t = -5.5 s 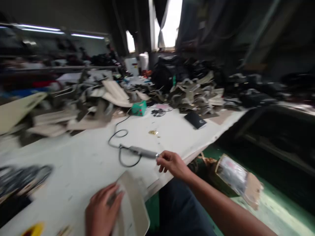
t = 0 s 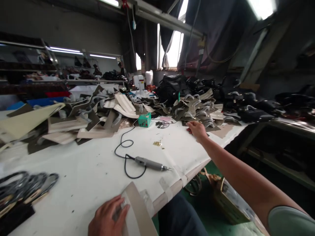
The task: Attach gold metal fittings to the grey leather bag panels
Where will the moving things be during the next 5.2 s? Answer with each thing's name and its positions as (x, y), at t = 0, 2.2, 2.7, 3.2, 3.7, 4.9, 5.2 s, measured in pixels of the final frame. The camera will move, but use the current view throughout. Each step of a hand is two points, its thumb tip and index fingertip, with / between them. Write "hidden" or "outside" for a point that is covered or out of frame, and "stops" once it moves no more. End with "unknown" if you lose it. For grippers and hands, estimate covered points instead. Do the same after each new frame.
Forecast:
grey leather bag panel with wrapped handle: (137, 213) hidden hidden (134, 206) (143, 235) (145, 235) outside
grey corded electric screwdriver: (150, 164) (150, 164) (150, 164) (150, 164) (150, 164) (127, 168) (126, 172)
right hand: (188, 123)/(188, 126) (126, 203)/(124, 200) (126, 186)/(125, 177) (160, 108)/(163, 104) (152, 159)/(154, 155) (112, 182)/(122, 181) (111, 187)/(120, 185)

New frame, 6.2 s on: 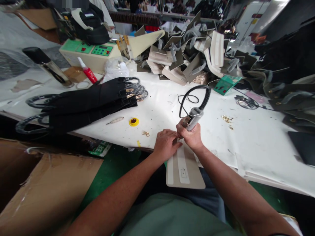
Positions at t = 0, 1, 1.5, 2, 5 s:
grey leather bag panel with wrapped handle: (184, 165) hidden hidden (183, 163) (218, 171)
right hand: (177, 126)/(181, 130) (191, 127)/(197, 119) unknown

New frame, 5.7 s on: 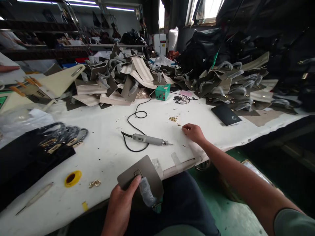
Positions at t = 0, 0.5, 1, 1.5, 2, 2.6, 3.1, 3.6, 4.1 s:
grey leather bag panel with wrapped handle: (141, 183) (141, 177) (141, 178) (141, 178) (141, 178) stops
right hand: (183, 129)/(182, 129) (182, 125)/(181, 126) (184, 124)/(185, 126) (185, 124)/(186, 127) (189, 128)/(189, 130) (190, 125)/(189, 125) (181, 117)/(182, 116) (184, 116)/(183, 117) (187, 123)/(186, 124)

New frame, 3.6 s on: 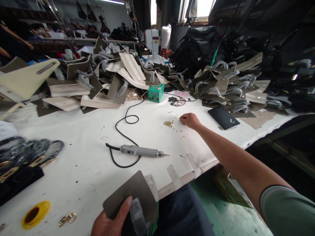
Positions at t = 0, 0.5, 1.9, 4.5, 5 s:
right hand: (181, 120)/(180, 120) (184, 129)/(183, 129) (183, 140)/(182, 143) unknown

